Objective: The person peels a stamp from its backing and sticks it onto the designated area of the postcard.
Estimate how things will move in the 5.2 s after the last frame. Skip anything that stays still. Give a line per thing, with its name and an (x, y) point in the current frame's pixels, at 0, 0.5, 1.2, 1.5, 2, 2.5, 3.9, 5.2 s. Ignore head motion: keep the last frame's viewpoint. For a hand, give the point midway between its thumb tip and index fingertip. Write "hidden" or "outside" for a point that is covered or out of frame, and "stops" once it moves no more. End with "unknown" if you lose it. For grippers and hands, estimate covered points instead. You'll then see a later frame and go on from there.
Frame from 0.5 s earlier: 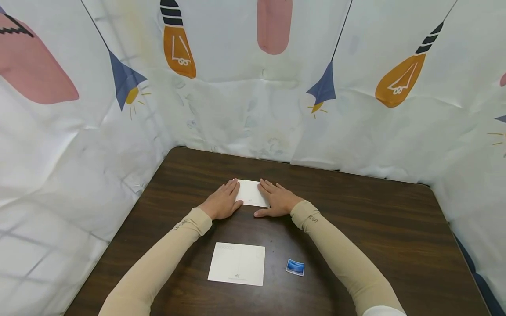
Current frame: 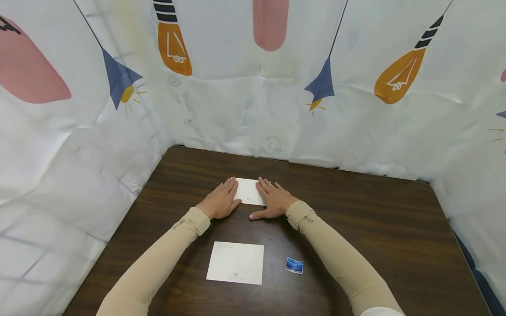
right hand: (245, 200) (245, 201) (248, 200) (248, 202) (254, 204) (263, 198) (295, 236) (291, 266)

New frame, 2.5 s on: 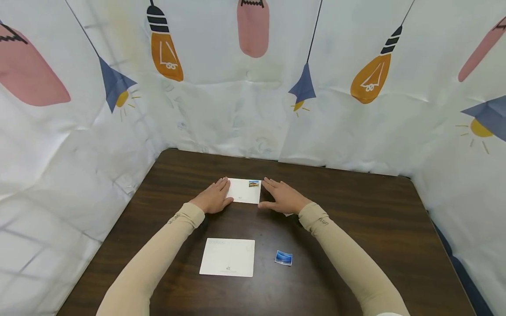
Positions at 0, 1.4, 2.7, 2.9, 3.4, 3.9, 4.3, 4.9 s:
white postcard: (228, 257) (228, 257) (229, 253) (230, 250) stops
right hand: (253, 195) (283, 229) (279, 258) (280, 257) (279, 257) (279, 258) (279, 261) (279, 256)

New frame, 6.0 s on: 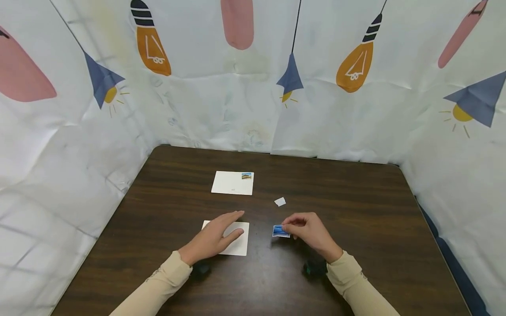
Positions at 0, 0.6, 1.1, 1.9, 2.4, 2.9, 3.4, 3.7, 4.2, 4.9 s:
blue stamp: (281, 231) (280, 228) (274, 230) (270, 230) (267, 228) (267, 226) (268, 225) (268, 225) (271, 225) (274, 228)
left hand: (235, 224) (251, 225) (258, 227) (258, 229) (257, 229) (255, 226) (257, 225) (257, 225) (257, 220) (261, 227)

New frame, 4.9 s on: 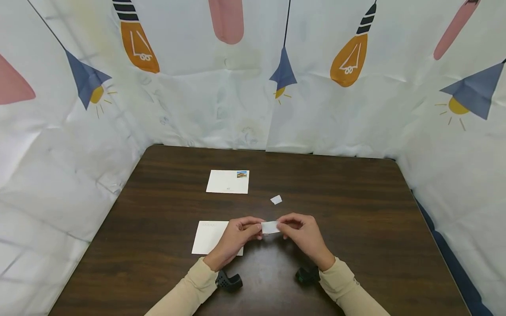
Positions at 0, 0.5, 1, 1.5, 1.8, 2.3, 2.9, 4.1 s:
right hand: (269, 227) (268, 227) (269, 224) (262, 232) (261, 233) (259, 234) (262, 230) (269, 225)

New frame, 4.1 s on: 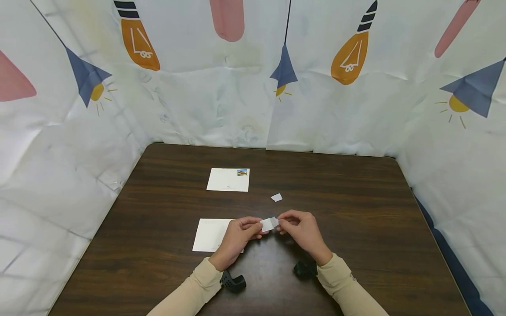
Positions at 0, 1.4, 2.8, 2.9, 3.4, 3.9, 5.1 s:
white stamp backing paper: (274, 222) (284, 222) (286, 237) stops
right hand: (270, 223) (283, 222) (287, 235) (286, 234) (274, 233) (267, 232) (261, 230)

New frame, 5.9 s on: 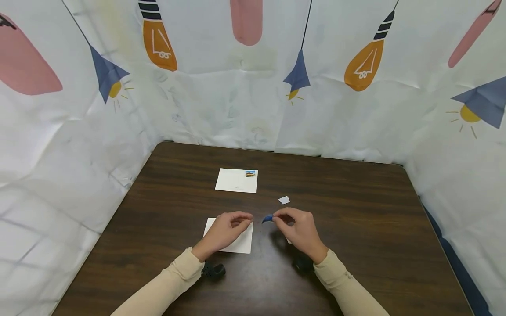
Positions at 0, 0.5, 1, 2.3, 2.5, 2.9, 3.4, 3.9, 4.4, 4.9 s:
blue stamp: (268, 219) (262, 218) (254, 218) (243, 224) stops
left hand: (244, 222) (225, 217) (212, 224) (208, 235) (208, 235) unknown
right hand: (265, 221) (259, 219) (251, 219) (240, 224) stops

